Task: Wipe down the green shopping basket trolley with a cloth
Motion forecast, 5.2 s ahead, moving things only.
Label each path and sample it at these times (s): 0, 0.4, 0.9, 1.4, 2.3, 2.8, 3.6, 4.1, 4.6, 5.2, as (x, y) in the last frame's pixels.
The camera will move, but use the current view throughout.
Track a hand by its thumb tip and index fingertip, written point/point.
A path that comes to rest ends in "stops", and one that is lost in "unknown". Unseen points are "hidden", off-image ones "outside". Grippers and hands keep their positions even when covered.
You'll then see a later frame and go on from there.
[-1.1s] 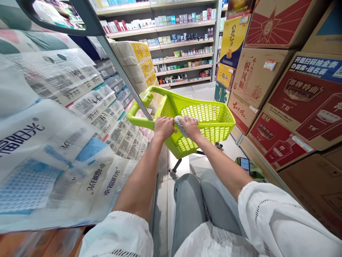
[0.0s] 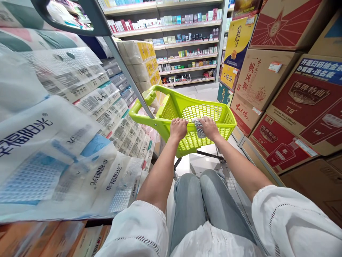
green shopping trolley: (189, 123) (189, 124) (188, 121) (187, 121) (187, 119) (185, 119) (184, 117) (182, 113) stops
grey striped cloth: (199, 128) (192, 128) (204, 127) (202, 128) (211, 128) (211, 128) (213, 126) (207, 123) (203, 121) (204, 122)
left hand: (188, 122)/(186, 125) (186, 124)/(187, 125) (187, 122)/(187, 125) (185, 122)/(185, 125) (197, 122)/(197, 125) (196, 123)/(195, 126) (193, 121)/(192, 124) (200, 119)/(200, 122) stops
right hand: (199, 127)/(198, 120) (193, 124)/(190, 118) (203, 125)/(202, 120) (203, 125)/(200, 119) (209, 125)/(208, 119) (211, 126)/(210, 120) (214, 125)/(213, 119) (208, 122)/(206, 116) (204, 120)/(201, 116) (204, 121)/(202, 116)

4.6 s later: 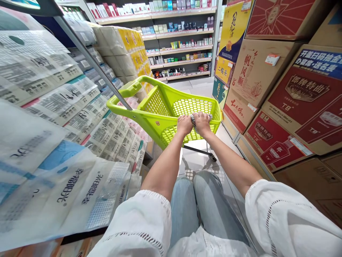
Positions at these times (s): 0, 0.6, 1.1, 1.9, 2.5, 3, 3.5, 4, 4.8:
green shopping trolley: (172, 113) (172, 114) (172, 112) (172, 111) (172, 111) (180, 104) (180, 103) (179, 105) (173, 105)
grey striped cloth: (194, 121) (196, 122) (209, 123) (204, 122) (211, 126) (203, 126) (209, 124) (204, 128) (202, 126)
left hand: (190, 120)/(192, 122) (192, 121)/(193, 123) (193, 118)/(193, 121) (201, 119)/(201, 121) (201, 117)/(199, 122) (199, 118)/(198, 122) (199, 117)/(198, 120) (198, 121)/(197, 126) (192, 123)/(192, 128)
right hand: (195, 119)/(193, 115) (196, 121)/(194, 115) (209, 121)/(208, 115) (204, 120)/(204, 114) (211, 124)/(209, 117) (202, 123)/(201, 115) (210, 124)/(206, 117) (204, 127)/(200, 122) (200, 127)/(196, 122)

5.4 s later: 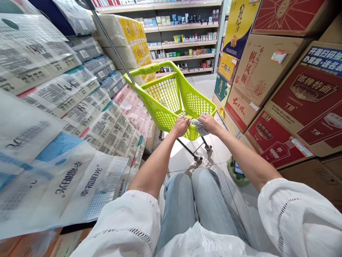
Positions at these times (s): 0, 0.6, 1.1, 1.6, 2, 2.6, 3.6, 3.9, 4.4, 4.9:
green shopping trolley: (173, 101) (175, 103) (176, 104) (179, 104) (182, 104) (184, 103) (181, 104) stops
grey striped cloth: (200, 127) (186, 131) (189, 131) (195, 128) (196, 128) (194, 128) (187, 127) (188, 137) (185, 134) (185, 134)
left hand: (191, 122)/(190, 125) (183, 127)/(181, 131) (183, 129)/(184, 130) (181, 129)/(184, 130) (183, 128)/(185, 129) (185, 128)/(184, 130) (180, 127)/(181, 131) stops
right hand: (199, 126)/(196, 121) (183, 133)/(184, 125) (187, 130)/(187, 123) (192, 127)/(192, 121) (194, 127)/(194, 120) (192, 127)/(190, 122) (188, 132)/(184, 128) (186, 140)/(182, 139) (185, 135)/(181, 134) (186, 135)/(183, 133)

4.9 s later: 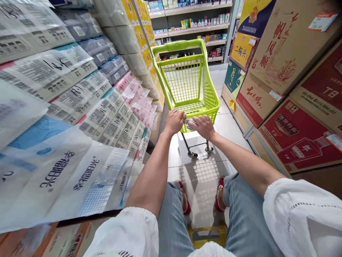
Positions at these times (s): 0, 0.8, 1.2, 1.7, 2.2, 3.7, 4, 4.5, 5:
grey striped cloth: (191, 124) (199, 117) (199, 128) (193, 124) (191, 116) (195, 114) (198, 127) (197, 121) (195, 114)
left hand: (186, 114)/(184, 120) (193, 112)/(192, 117) (187, 113)/(187, 117) (184, 114)/(184, 118) (183, 116)/(185, 119) (187, 115)/(188, 117) stops
right hand: (193, 126)/(189, 123) (199, 119)/(194, 117) (201, 130)/(197, 129) (195, 129)/(191, 128) (195, 119)/(191, 116) (198, 118)/(193, 115) (198, 130)/(194, 129) (200, 124)/(195, 122) (197, 115)/(191, 108)

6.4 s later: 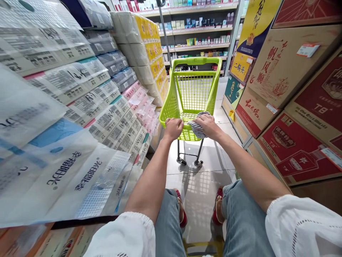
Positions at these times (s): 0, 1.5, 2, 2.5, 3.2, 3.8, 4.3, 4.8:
green shopping trolley: (191, 101) (195, 102) (192, 102) (193, 101) (194, 101) (195, 100) (197, 102) (204, 103)
grey striped cloth: (198, 126) (197, 125) (191, 126) (192, 128) (194, 132) (191, 118) (193, 120) (180, 121)
left hand: (183, 122)/(183, 127) (191, 123)/(189, 130) (186, 124)/(186, 128) (187, 121)/(183, 128) (186, 121)/(183, 128) (192, 122)/(191, 127) (189, 125)/(185, 132) (179, 125)/(179, 128)
right hand: (195, 128)/(192, 122) (196, 132)/(198, 125) (193, 132)/(189, 128) (192, 132)/(187, 131) (195, 136)/(190, 135) (192, 120)/(188, 113) (193, 119)/(191, 114) (183, 125)/(179, 116)

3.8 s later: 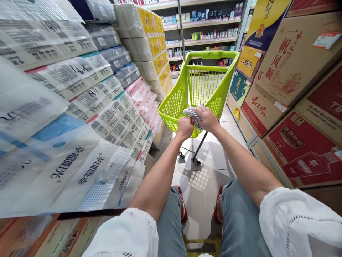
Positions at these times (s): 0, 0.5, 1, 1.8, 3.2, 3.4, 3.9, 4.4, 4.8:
green shopping trolley: (198, 96) (200, 99) (208, 99) hidden (210, 100) (210, 100) stops
grey striped cloth: (193, 116) (196, 118) (182, 118) (182, 117) (186, 128) (189, 131) (182, 132) (184, 121) (183, 129)
left hand: (194, 119)/(193, 125) (191, 123)/(187, 129) (181, 122)/(181, 125) unknown
right hand: (195, 117)/(190, 110) (196, 117)/(193, 111) (185, 123)/(181, 113) (187, 122)/(182, 113) (188, 130)/(183, 128) (190, 133)/(185, 132) (184, 135)/(181, 133) (185, 124)/(181, 120) (186, 137)/(180, 132)

